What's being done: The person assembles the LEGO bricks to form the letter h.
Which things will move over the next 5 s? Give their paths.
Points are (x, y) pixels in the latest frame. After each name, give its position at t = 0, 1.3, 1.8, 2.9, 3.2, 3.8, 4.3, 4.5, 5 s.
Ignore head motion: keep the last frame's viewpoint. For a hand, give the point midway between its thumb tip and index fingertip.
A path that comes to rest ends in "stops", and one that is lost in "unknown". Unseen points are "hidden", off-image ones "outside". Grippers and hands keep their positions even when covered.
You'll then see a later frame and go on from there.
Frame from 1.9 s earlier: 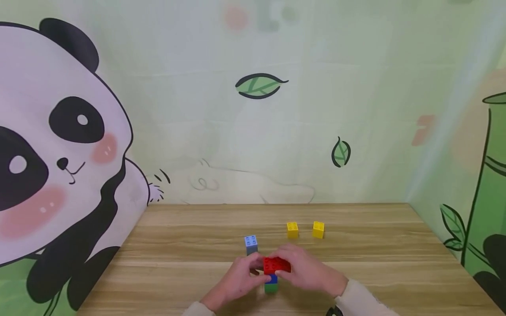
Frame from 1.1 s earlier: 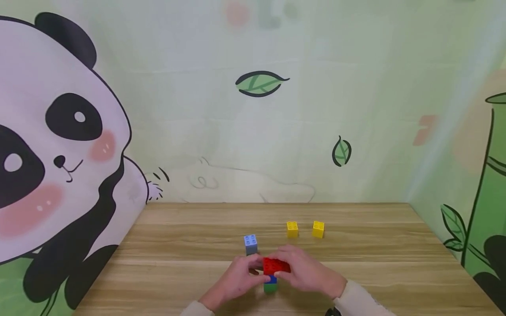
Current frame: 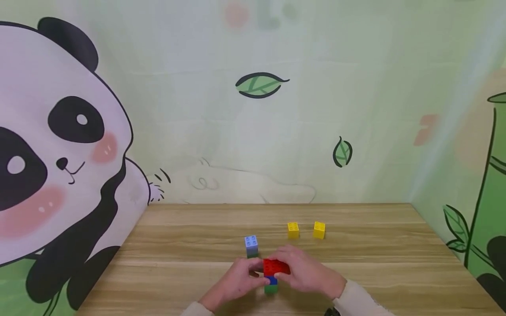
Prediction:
long red brick: (277, 268) (268, 269) stops
dark blue and green brick stack: (271, 284) (263, 288) stops
light blue and green brick stack: (251, 248) (251, 248) (251, 248) (255, 247) (264, 246) (286, 257) (292, 270) (293, 272) (291, 275)
left hand: (268, 264) (260, 266) (257, 267) (258, 264) (259, 261) (259, 261) (264, 259) stops
right hand: (265, 261) (261, 236) (253, 234) (252, 236) (260, 235) (281, 244) (286, 258) (286, 259) (285, 263)

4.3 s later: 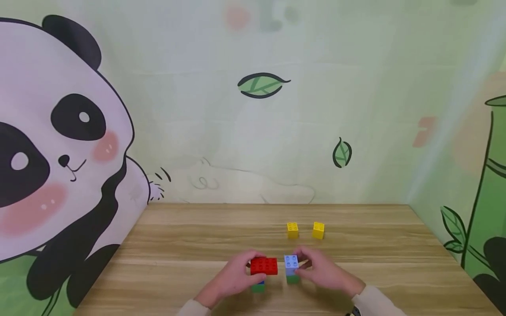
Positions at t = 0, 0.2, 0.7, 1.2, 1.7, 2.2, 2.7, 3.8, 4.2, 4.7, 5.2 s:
left hand: (264, 258) (266, 260) (268, 259) (271, 258) (274, 256) stops

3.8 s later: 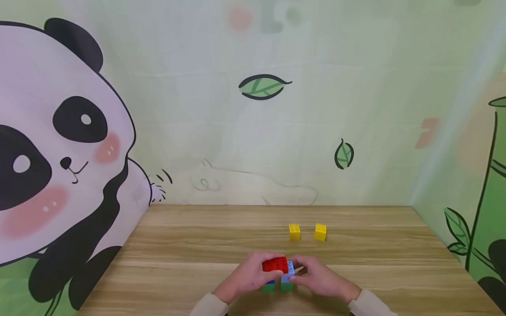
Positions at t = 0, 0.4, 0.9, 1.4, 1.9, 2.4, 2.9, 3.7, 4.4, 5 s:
left hand: (280, 257) (279, 257) (279, 257) (279, 257) (270, 259) stops
right hand: (279, 263) (278, 262) (278, 262) (279, 263) (279, 264) (282, 262) (300, 247) (316, 226) (312, 224) (311, 227)

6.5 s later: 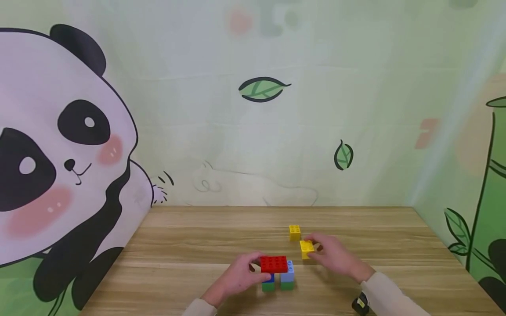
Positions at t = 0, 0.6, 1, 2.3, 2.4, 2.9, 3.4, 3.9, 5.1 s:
yellow square brick: (308, 249) (297, 243) (290, 242) (273, 255) (273, 255) (269, 256) stops
right hand: (298, 241) (289, 234) (282, 234) (266, 247) (266, 247) (263, 248) (262, 250) stops

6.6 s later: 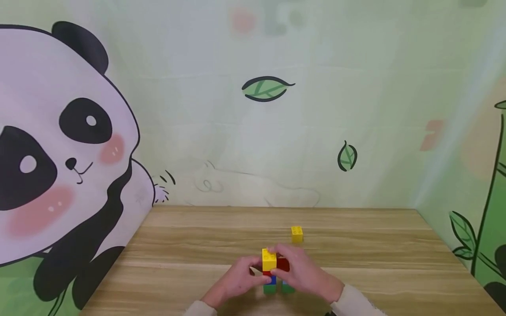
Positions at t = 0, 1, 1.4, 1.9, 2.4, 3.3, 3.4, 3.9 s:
right hand: (264, 254) (273, 247) (285, 235) (293, 228) (291, 225) (290, 226) stops

